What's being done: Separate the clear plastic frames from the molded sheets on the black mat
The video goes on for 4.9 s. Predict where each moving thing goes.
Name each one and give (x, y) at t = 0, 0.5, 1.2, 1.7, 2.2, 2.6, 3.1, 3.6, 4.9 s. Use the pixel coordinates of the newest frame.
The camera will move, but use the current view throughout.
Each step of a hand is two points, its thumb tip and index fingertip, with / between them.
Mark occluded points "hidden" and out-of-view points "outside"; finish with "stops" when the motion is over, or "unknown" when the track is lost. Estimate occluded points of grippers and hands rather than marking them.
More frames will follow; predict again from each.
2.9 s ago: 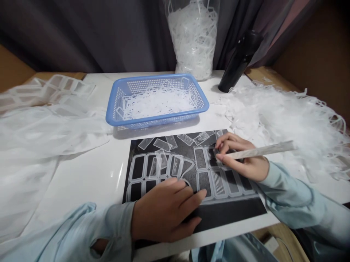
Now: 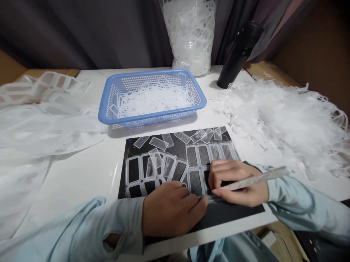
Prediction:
long thin craft knife: (250, 181) (262, 200) (266, 203) (255, 178) (254, 182) (267, 205) (278, 169) (256, 154) (285, 153)
left hand: (203, 207)/(207, 200) (204, 207)/(206, 200) (204, 208)/(207, 200) (203, 207)/(208, 199) (202, 208)/(210, 198) (204, 205)/(204, 206) (202, 207)/(210, 197) (214, 220)/(216, 183) (211, 215)/(216, 176)
right hand: (215, 193)/(225, 199) (215, 194)/(221, 201) (215, 175)/(215, 181) (220, 192)/(226, 196) (220, 194)/(223, 197) (218, 197)/(219, 202) (233, 145)/(233, 152) (222, 160)/(227, 165) (246, 132)/(245, 138)

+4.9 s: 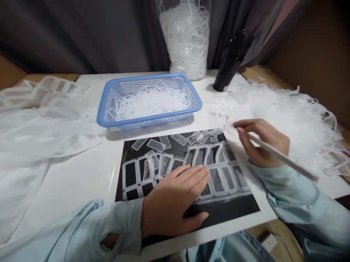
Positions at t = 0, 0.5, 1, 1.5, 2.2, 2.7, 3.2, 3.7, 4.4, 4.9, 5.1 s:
long thin craft knife: (275, 153) (259, 145) (263, 159) (273, 235) outside (317, 239) (289, 247) (285, 250) (335, 218) (255, 189) (253, 189)
clear molded sheet of plastic frames: (184, 173) (181, 177) (177, 175) (178, 173) (180, 172) (180, 170) (179, 171) (180, 170) (182, 173) (180, 171) (180, 171)
left hand: (206, 215)/(211, 177) (208, 215)/(210, 180) (206, 218)/(209, 182) (203, 224)/(215, 204) (204, 217)/(214, 203) (204, 217)/(215, 202) (213, 221)/(225, 196) (214, 217)/(225, 195) (215, 221)/(224, 199) (211, 205)/(212, 178) (212, 204)/(212, 178)
right hand: (239, 133)/(238, 139) (225, 148)/(231, 154) (224, 160)/(228, 165) (228, 213)/(222, 208) (225, 213)/(215, 207) (268, 185)/(269, 182) (241, 209)/(238, 209) (239, 209)/(235, 208) (288, 169)/(289, 168) (222, 177)/(219, 176) (221, 178)/(217, 176)

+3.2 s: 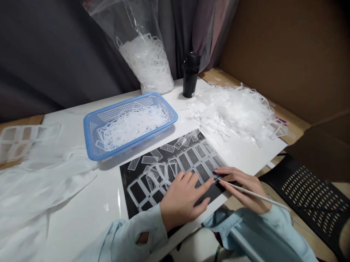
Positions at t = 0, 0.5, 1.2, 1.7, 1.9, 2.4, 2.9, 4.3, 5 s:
long thin craft knife: (253, 194) (251, 197) (268, 166) (227, 167) (227, 167) (222, 177) (242, 161) (254, 151) (241, 158)
left hand: (209, 200)/(213, 179) (209, 197)/(213, 179) (210, 199)/(213, 182) (205, 189)/(201, 170) (205, 188)/(201, 170) (205, 188)/(201, 171) (205, 190)/(202, 173) (207, 190)/(204, 176) (209, 190)/(205, 173)
right hand: (224, 184)/(222, 184) (223, 184)/(220, 185) (242, 146)/(243, 145) (206, 167)/(204, 167) (206, 167)/(203, 167) (205, 164)/(201, 167) (216, 151)/(217, 153) (235, 135)/(235, 133) (219, 155)/(218, 156)

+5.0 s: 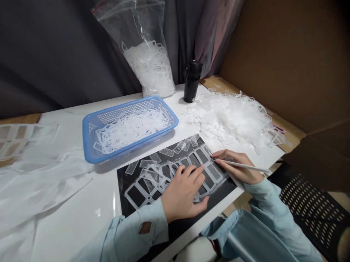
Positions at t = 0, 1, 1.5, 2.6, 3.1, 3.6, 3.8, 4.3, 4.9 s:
long thin craft knife: (241, 165) (268, 157) (253, 180) (252, 188) (253, 190) (283, 170) (267, 176) (254, 181) (252, 189)
left hand: (208, 198)/(205, 179) (209, 197)/(206, 178) (214, 208)/(219, 183) (215, 208)/(219, 184) (215, 208)/(219, 185) (213, 208)/(217, 186) (213, 210)/(215, 189) (214, 209)/(215, 182) (214, 209)/(214, 181)
right hand: (219, 162)/(217, 163) (245, 141)/(246, 141) (227, 179)/(227, 181) (227, 184)/(223, 188) (226, 183)/(222, 186) (253, 149)/(253, 151) (236, 169)/(237, 171) (227, 181)/(229, 185) (227, 184)/(224, 189)

